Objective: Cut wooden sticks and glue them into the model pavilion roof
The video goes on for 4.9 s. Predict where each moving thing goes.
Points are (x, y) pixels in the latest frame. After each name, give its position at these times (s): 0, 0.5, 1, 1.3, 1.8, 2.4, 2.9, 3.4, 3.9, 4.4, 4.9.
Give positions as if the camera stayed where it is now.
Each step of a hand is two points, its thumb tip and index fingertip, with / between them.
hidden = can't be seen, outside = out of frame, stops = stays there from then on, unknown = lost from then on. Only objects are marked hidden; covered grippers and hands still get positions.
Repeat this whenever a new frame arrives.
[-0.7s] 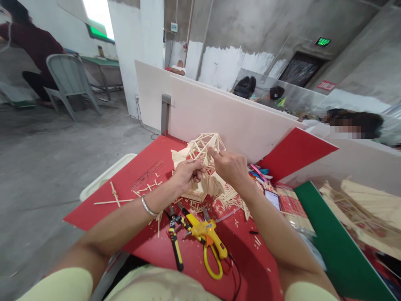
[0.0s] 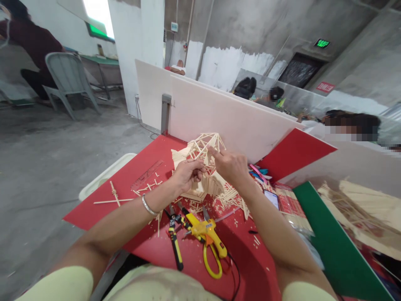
left hand: (204, 166)/(204, 164) (204, 166)/(204, 164) (204, 166)/(204, 164) (204, 167)/(204, 164) (204, 167)/(204, 163) (204, 167)/(204, 163) (204, 167)/(204, 163) (204, 167)/(204, 163) (203, 172)/(205, 167) (216, 224)/(220, 199) (178, 170)/(179, 170)
right hand: (219, 157)/(209, 146) (219, 157)/(209, 144) (219, 157)/(210, 146) (219, 157)/(211, 146) (220, 157)/(210, 146) (219, 157)/(210, 146) (219, 157)/(211, 147) (219, 157)/(211, 145) (222, 166)/(215, 159) (191, 208)/(188, 208) (213, 181)/(214, 172)

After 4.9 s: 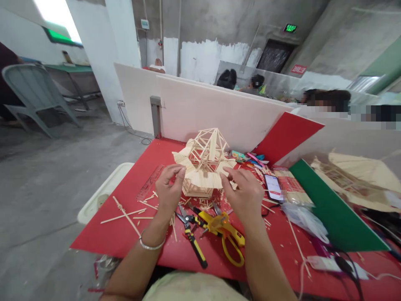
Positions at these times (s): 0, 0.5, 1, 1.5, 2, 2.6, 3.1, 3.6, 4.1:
left hand: (187, 173)/(188, 172) (182, 181)/(183, 178) (184, 184)/(186, 180) (184, 185)/(186, 181) (184, 185)/(187, 181) (197, 164)/(203, 157) (199, 158)/(208, 151) stops
right hand: (224, 176)/(222, 168) (210, 164)/(211, 155) (210, 162)/(210, 155) (209, 162)/(208, 153) (209, 162)/(208, 154) (220, 170)/(221, 146) (219, 173)/(220, 150) (218, 175)/(215, 153) (217, 174)/(216, 153)

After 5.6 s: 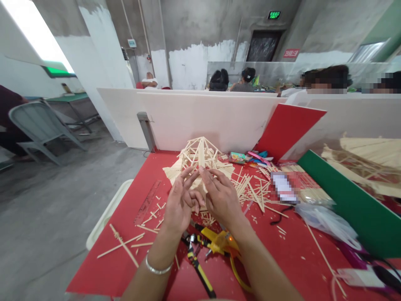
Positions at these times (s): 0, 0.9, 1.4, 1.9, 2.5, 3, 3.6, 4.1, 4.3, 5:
left hand: (178, 177)/(194, 168) (180, 176)/(194, 167) (180, 176)/(194, 167) (180, 177)/(194, 168) (179, 177)/(194, 168) (179, 178)/(194, 168) (180, 178)/(194, 169) (181, 179)/(193, 169) (180, 183)/(192, 173) (185, 224)/(186, 222)
right hand: (208, 190)/(201, 167) (205, 189)/(199, 165) (204, 187)/(197, 164) (205, 187)/(198, 164) (209, 187)/(199, 164) (211, 188)/(199, 164) (210, 188)/(199, 164) (210, 189)/(199, 165) (216, 189)/(208, 166) (247, 260)/(245, 239)

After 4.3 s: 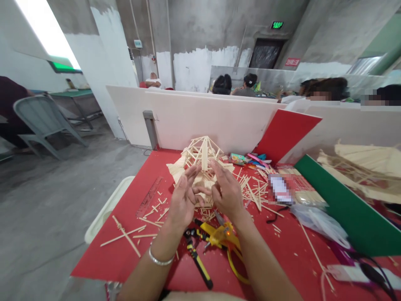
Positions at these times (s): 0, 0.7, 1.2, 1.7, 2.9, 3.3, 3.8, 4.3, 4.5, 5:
thin wooden stick: hidden hidden hidden hidden hidden (177, 222) (198, 218) (203, 202) (201, 178) (205, 165)
left hand: (187, 175)/(197, 167) (188, 215)/(188, 214) (170, 219)/(169, 217) (144, 223)/(146, 218) unknown
right hand: (218, 183)/(212, 161) (243, 251)/(242, 233) (242, 248)/(237, 233) (239, 247)/(238, 233) (236, 251)/(235, 233) (197, 223)/(188, 218) (207, 227)/(202, 218) (209, 216)/(205, 222) (209, 192)/(205, 194) (204, 178)/(201, 183)

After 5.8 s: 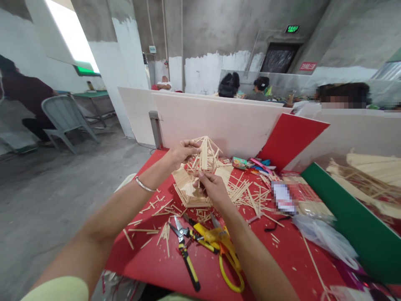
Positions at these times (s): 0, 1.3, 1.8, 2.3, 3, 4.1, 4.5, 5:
yellow hot glue gun: (219, 237) (219, 237) (220, 237) (220, 238) (243, 232) (250, 238) stops
black and yellow cutting snips: (184, 242) (184, 242) (184, 242) (184, 242) (184, 242) (186, 243) (196, 260) (188, 254)
thin wooden stick: (200, 162) (201, 166) (190, 216) (180, 224) (180, 231) (173, 228) (175, 224) (179, 232)
left hand: (203, 150)/(199, 148) (192, 149)/(191, 150) (183, 225)/(191, 223) (173, 230)/(178, 230) (172, 240)/(177, 241) (167, 235)/(170, 238) (170, 233)/(173, 236) (172, 239)/(172, 251)
right hand: (199, 172)/(194, 175) (201, 175)/(195, 179) (197, 228)/(198, 228) (222, 255)/(227, 235) (248, 258)/(249, 236) (189, 254)/(197, 244) (202, 294)/(189, 271) (192, 274)/(194, 242)

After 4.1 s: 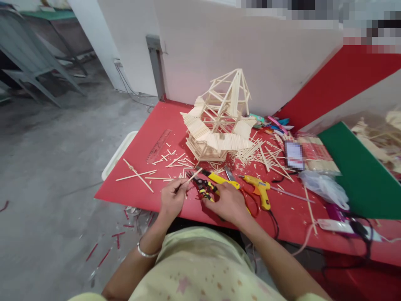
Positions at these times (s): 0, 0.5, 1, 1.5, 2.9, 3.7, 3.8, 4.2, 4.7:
black and yellow cutting snips: (204, 189) (221, 201) (210, 197) (208, 195) (214, 196) (206, 191) (203, 193) (206, 190) (206, 190)
thin wooden stick: (193, 176) (195, 173) (201, 179) (201, 180) (201, 179) (186, 182) (187, 179) (207, 166) (233, 102)
left hand: (188, 182)/(191, 184) (192, 180)/(193, 183) (195, 185)/(195, 194) (195, 187)/(197, 193) (198, 186)/(197, 195) (187, 174)/(187, 173) (188, 171)/(187, 170) (211, 158)/(206, 156) (235, 84)/(227, 76)
right hand: (208, 197)/(213, 190) (228, 224)/(212, 209) (214, 211)/(213, 188) (209, 208)/(209, 189) (220, 216)/(209, 196) (206, 202)/(206, 187) (208, 199)/(210, 183) (214, 180)/(206, 178) (235, 116)/(226, 124)

